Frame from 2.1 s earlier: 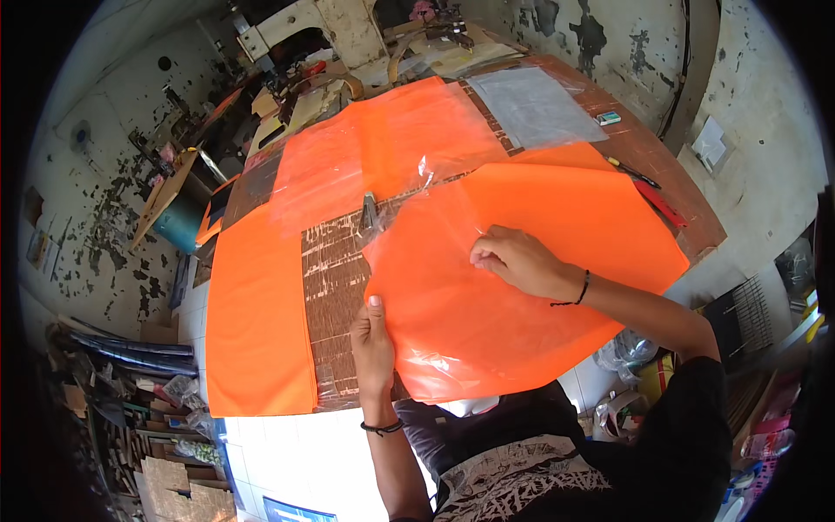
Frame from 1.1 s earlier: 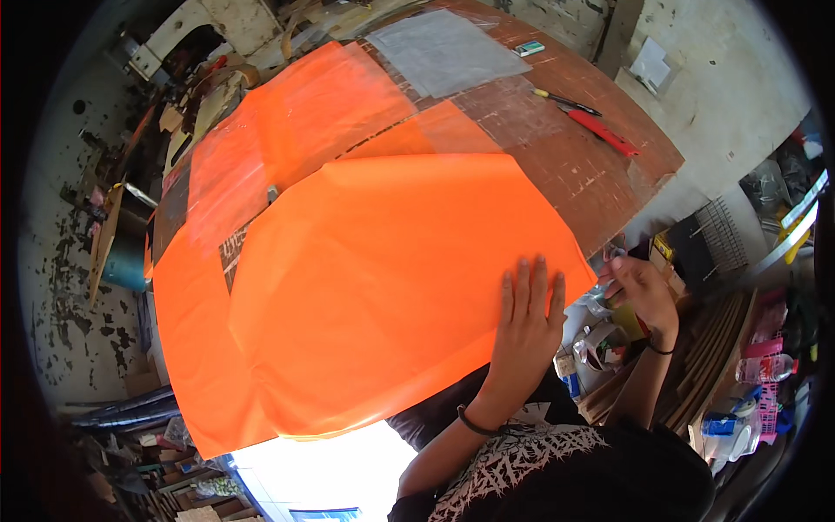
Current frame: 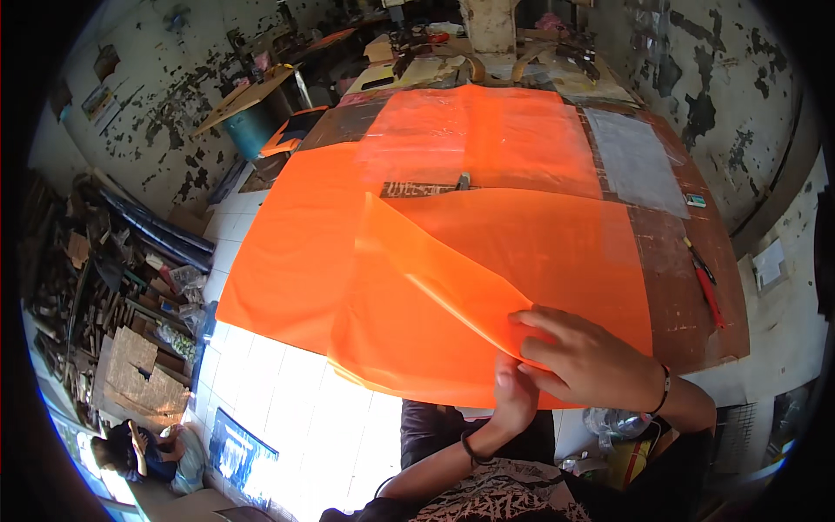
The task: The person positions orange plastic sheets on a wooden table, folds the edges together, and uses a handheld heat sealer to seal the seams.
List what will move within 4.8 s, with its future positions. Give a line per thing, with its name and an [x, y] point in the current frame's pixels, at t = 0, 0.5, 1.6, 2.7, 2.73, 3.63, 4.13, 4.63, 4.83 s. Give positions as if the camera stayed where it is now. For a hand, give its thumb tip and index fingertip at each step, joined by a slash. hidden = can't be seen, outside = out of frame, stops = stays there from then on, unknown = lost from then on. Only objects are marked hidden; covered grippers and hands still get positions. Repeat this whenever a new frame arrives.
orange plastic sheet: [424, 313] [247, 333] [313, 230] [331, 222] stops
orange plastic sheet: [541, 261] [541, 261] [494, 290] [520, 301] [518, 302] [526, 281] [523, 277] [532, 290] [543, 286]
clear plastic sheet: [646, 241] [646, 241] hidden [646, 214] [647, 211] [590, 287] [582, 298] [588, 299] [597, 286]
left hand: [489, 365]/[524, 335] [159, 246]/[158, 236] [331, 216]/[323, 189] [548, 220]/[534, 197] [547, 218]/[534, 197] [547, 172]/[554, 168] [593, 214]/[585, 179] [614, 192]/[609, 190] [612, 172]/[609, 174]
right hand: [532, 377]/[537, 356] [562, 293]/[553, 261] [601, 244]/[611, 228] [671, 206]/[682, 201] [676, 199]/[686, 196] [657, 302]/[662, 288] [650, 294]/[665, 273] [674, 315]/[687, 299] [649, 310]/[663, 288]

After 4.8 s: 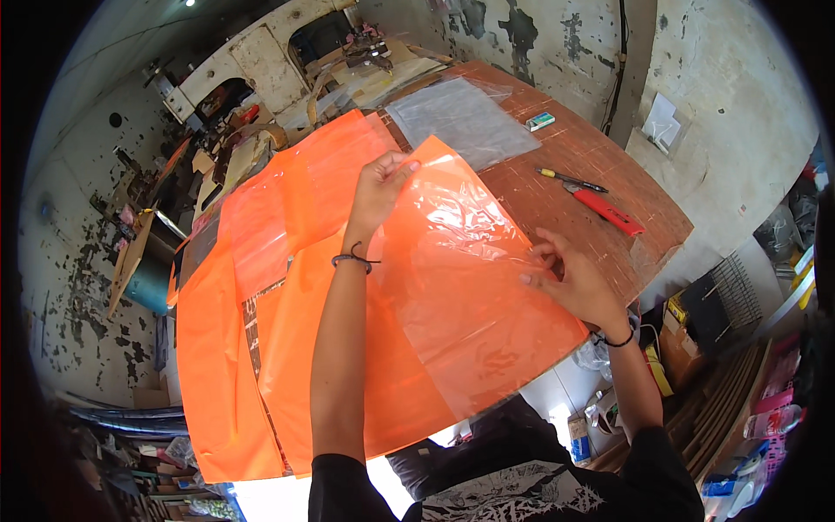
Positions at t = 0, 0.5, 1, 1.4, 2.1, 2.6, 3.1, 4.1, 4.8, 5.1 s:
orange plastic sheet: [411, 320] [396, 307] [404, 316] [413, 329] [419, 329] [418, 329] [422, 328] [414, 325] [414, 326] [423, 325]
clear plastic sheet: [470, 281] [437, 269] [455, 290] [477, 306] [467, 307] [470, 309] [479, 306] [479, 299] [481, 304] [491, 306]
left hand: [415, 162]/[416, 165] [342, 139]/[347, 137] [421, 147]/[413, 143] [452, 201]/[440, 181] unknown
right hand: [533, 277]/[541, 240] [532, 275]/[534, 255] [550, 336]/[543, 329] [578, 346]/[574, 356] [580, 345]/[593, 328] [594, 345]/[596, 335] [582, 342]/[590, 331] [584, 351]/[597, 333] stops

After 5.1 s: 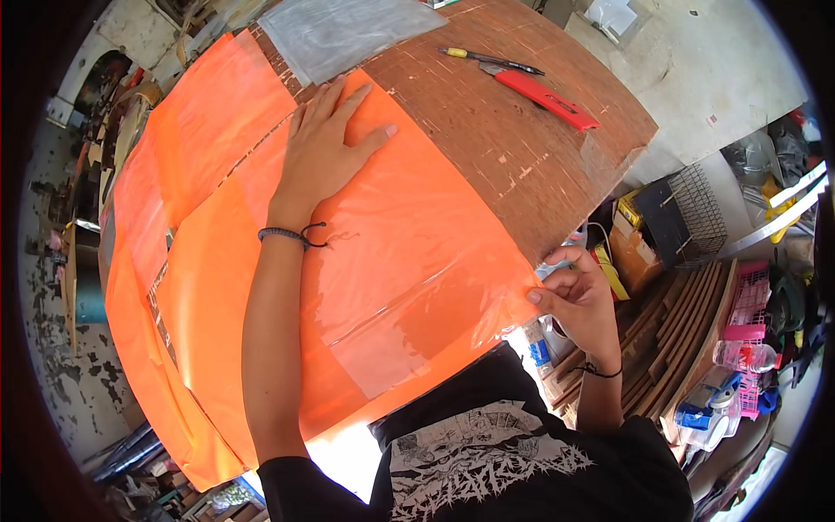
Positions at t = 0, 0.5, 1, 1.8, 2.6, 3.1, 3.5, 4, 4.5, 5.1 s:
orange plastic sheet: [333, 264] [331, 264] [320, 275] [316, 273] [311, 289] [313, 289] [316, 286] [319, 291] [315, 285] [312, 285]
left hand: [389, 128]/[363, 83] [389, 125]/[364, 81] [394, 130]/[365, 85] [395, 131]/[368, 82] [336, 91]/[313, 68] [463, 441]/[453, 422] [415, 387]/[422, 372] [436, 381]/[441, 366] [464, 372]/[461, 352] [477, 371]/[468, 349]
right hand: [535, 290]/[547, 260] [538, 283]/[547, 262] [539, 285]/[550, 265] [541, 282]/[556, 263] [539, 275]/[553, 257] [540, 276]/[557, 257] [544, 277]/[563, 259] [569, 71]/[569, 73] [282, 107]/[275, 104] [185, 214]/[181, 217]

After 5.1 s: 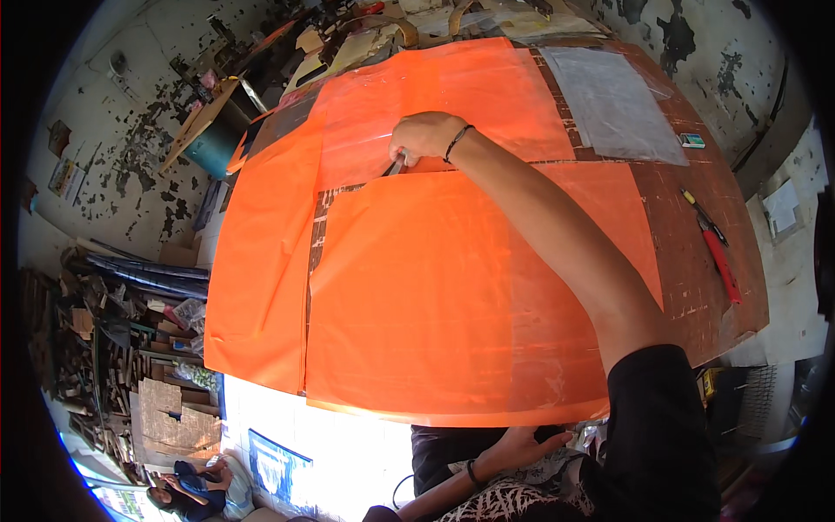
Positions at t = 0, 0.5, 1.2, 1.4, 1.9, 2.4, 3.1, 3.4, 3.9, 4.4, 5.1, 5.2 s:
orange plastic sheet: [489, 294] [496, 296] [508, 309] [508, 314] [505, 328] [504, 334] [507, 335] [508, 337] [507, 344] stops
clear plastic sheet: [574, 294] [587, 300] [583, 310] [580, 312] [583, 321] [583, 327] [581, 331] stops
small metal stapler-like sealer: [395, 164] [466, 126] [655, 446] [603, 457] [594, 454] [594, 448] [592, 440] [587, 442] stops
left hand: [568, 434]/[572, 415] [571, 438]/[577, 414] [567, 428]/[572, 413] [563, 419]/[573, 409] [568, 417]/[573, 416] [558, 414]/[566, 417] [563, 412]/[572, 416] [571, 414]/[576, 420] [574, 415]/[583, 418] stops
right hand: [414, 159]/[407, 158] [461, 132]/[469, 120] [667, 452]/[654, 417] [608, 463]/[608, 429] [582, 456]/[596, 426] [608, 450]/[587, 422] [592, 440]/[588, 423] [600, 442]/[591, 416] [602, 428]/[583, 419] [603, 425]/[591, 411] stops

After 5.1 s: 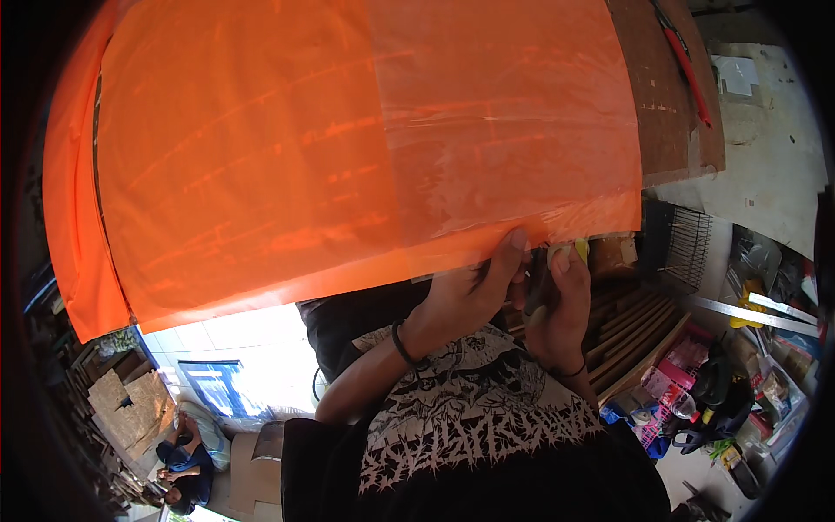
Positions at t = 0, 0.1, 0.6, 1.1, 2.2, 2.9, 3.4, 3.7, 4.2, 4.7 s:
orange plastic sheet: [374, 144] [372, 144] [372, 129] [353, 96] outside [398, 40] [402, 73] [391, 76] [393, 83] [371, 75]
clear plastic sheet: [506, 111] [504, 110] [505, 105] [499, 102] [520, 124] [415, 129] [413, 136] [405, 139] [405, 141] [392, 135]
small metal stapler-like sealer: [541, 277] [539, 276] [598, 267] [645, 97] [683, 194] [595, 261] [493, 305] [490, 298] [493, 299] [491, 291]
left hand: [518, 231]/[528, 246] [517, 231]/[528, 246] [509, 239]/[528, 233] [449, 283]/[458, 279] unknown
right hand: [563, 252]/[535, 231] [561, 251]/[533, 229] [618, 250]/[593, 219] [625, 95]/[635, 82] [674, 161]/[694, 160] [622, 242]/[610, 212] [511, 289]/[482, 266] [506, 283]/[482, 265] [507, 278]/[482, 258] [509, 269]/[482, 247]

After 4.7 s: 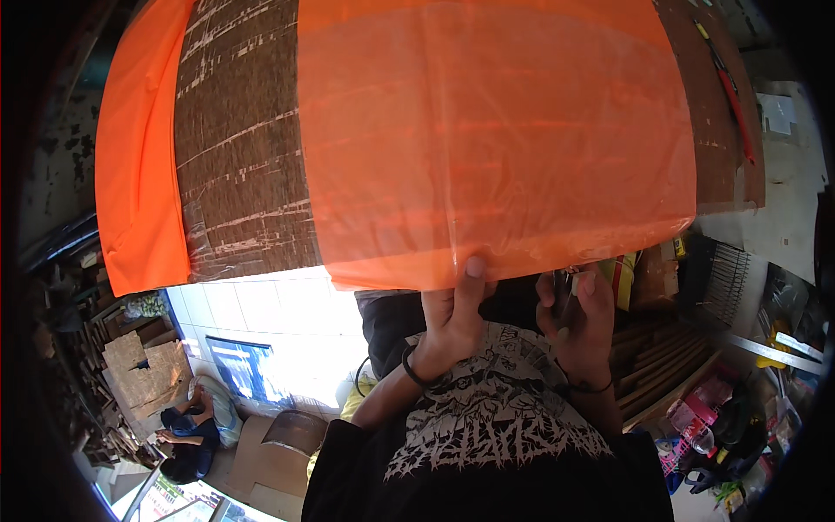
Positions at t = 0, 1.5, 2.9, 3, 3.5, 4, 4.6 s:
orange plastic sheet: [483, 85] [486, 118] [520, 44] [530, 34] [504, 72] [468, 103] [454, 136]
clear plastic sheet: [496, 141] [493, 165] [506, 160] [523, 142] [363, 110] [367, 134] [383, 169]
small metal stapler-like sealer: [566, 292] [566, 296] [693, 119] [720, 132] [542, 285] [487, 323] [461, 329]
left hand: [468, 255]/[483, 257] [548, 264]/[555, 259] [415, 239]/[425, 221] [394, 200]/[406, 181] [293, 238]/[228, 189] [391, 297]/[414, 274] [418, 286]/[437, 280]
right hand: [586, 272]/[560, 253] [581, 270]/[562, 246] [676, 112]/[688, 82] [686, 109]/[698, 87] [511, 274]/[527, 238] [489, 313]/[476, 279] [458, 308]/[445, 284]

